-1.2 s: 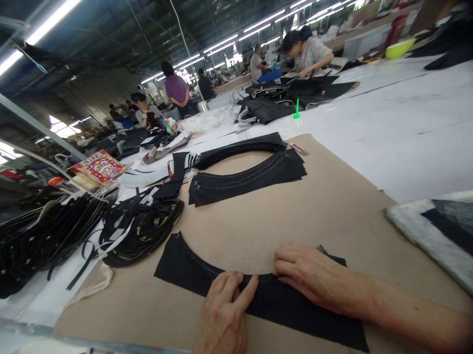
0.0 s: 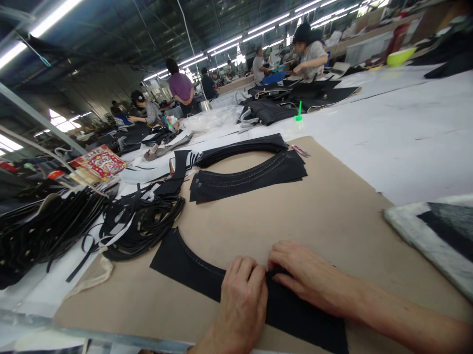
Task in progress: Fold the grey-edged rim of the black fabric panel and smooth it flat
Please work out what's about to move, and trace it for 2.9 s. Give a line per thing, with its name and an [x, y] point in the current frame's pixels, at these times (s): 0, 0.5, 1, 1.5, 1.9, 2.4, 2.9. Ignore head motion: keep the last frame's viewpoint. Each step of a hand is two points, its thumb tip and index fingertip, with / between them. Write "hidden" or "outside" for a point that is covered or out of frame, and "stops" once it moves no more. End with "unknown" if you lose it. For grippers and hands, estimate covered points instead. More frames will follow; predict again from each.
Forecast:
black curved fabric panel with grey rim: [242, 295] [242, 295] [240, 294] [238, 292] [235, 292] stops
left hand: [258, 276]/[268, 281] [251, 283]/[266, 271] [255, 285]/[274, 278] [257, 291]/[276, 270] [264, 295]/[285, 272] [279, 286]/[299, 272] [286, 290]/[305, 268]
right hand: [277, 277]/[276, 278] [279, 276]/[275, 278] [282, 276]/[282, 284] [295, 273]/[295, 285] [302, 271]/[301, 282] [315, 269]/[310, 277] [325, 266]/[318, 273]

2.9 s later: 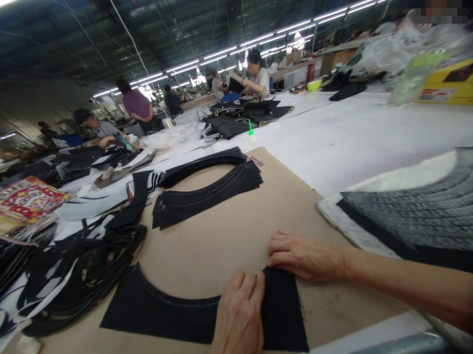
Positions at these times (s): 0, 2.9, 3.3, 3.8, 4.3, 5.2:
black curved fabric panel with grey rim: [198, 323] [179, 243] [191, 194] [199, 197] [262, 177] [262, 177]
left hand: [251, 300]/[265, 272] [153, 249]/[163, 247] [159, 199]/[171, 192] [174, 216]/[185, 206] [255, 224]/[265, 214] [426, 255]/[461, 251]
right hand: [278, 266]/[275, 273] [247, 206]/[250, 214] [230, 172]/[228, 178] [250, 196]/[243, 194] outside/[457, 244] unknown

